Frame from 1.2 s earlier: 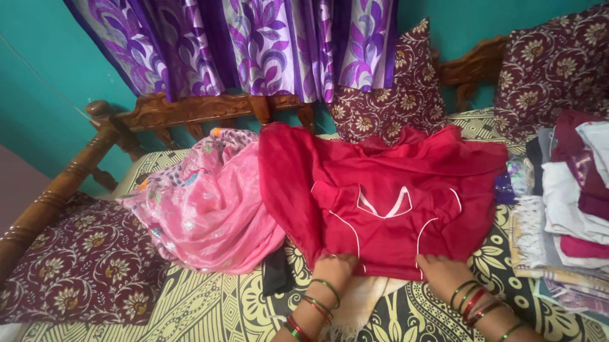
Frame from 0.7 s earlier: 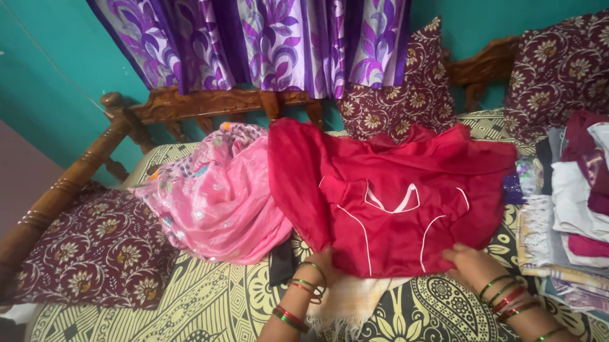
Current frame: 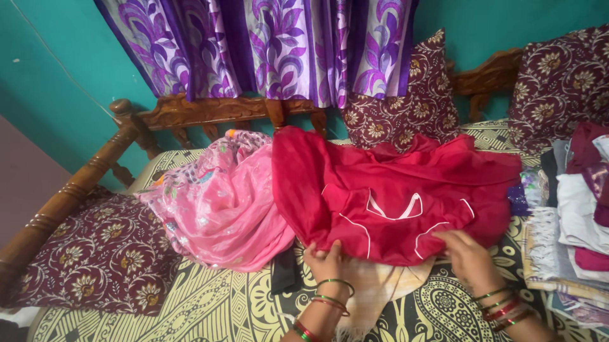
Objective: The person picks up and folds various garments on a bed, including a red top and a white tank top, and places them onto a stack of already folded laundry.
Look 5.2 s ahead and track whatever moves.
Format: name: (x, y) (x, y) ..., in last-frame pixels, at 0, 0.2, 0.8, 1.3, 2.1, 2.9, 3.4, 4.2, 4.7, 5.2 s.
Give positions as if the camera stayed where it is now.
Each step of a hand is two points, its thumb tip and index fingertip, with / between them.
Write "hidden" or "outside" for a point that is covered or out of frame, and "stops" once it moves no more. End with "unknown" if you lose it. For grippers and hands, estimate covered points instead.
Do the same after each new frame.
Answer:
red dress with white piping: (395, 198) (396, 191) (389, 188) (398, 184) (504, 153) (464, 234) (422, 208) (388, 227) (373, 229) (383, 234)
left hand: (341, 243)/(319, 239) (338, 243)/(318, 243) (367, 235)/(351, 221) (380, 251)/(368, 232) (473, 31)/outside (466, 142)/(484, 115) (386, 139)/(385, 100) (323, 122)/(316, 108) (312, 119)/(303, 107) (320, 122)/(309, 110)
right hand: (453, 249)/(437, 234) (431, 231)/(425, 215) (380, 233)/(361, 218) (400, 212)/(393, 198) (594, 35)/outside (504, 160)/(507, 127) (508, 214)/(512, 194) (446, 240)/(443, 231) (430, 257)/(416, 222) (406, 277)/(409, 251)

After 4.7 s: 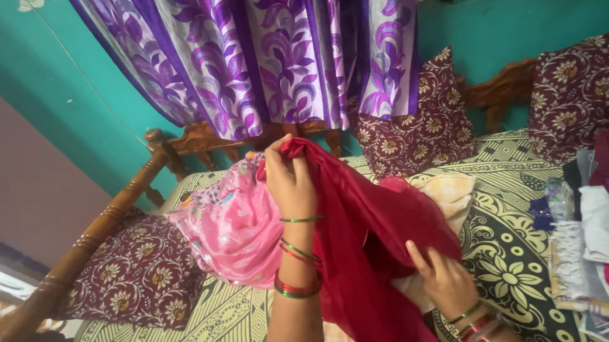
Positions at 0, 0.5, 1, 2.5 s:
left hand: (297, 147)/(289, 138) (305, 149)/(295, 139) (304, 148)/(293, 137) (281, 150)/(273, 139)
right hand: (425, 268)/(409, 235) (405, 289)/(407, 263) (366, 308)/(384, 292) (415, 290)/(414, 282)

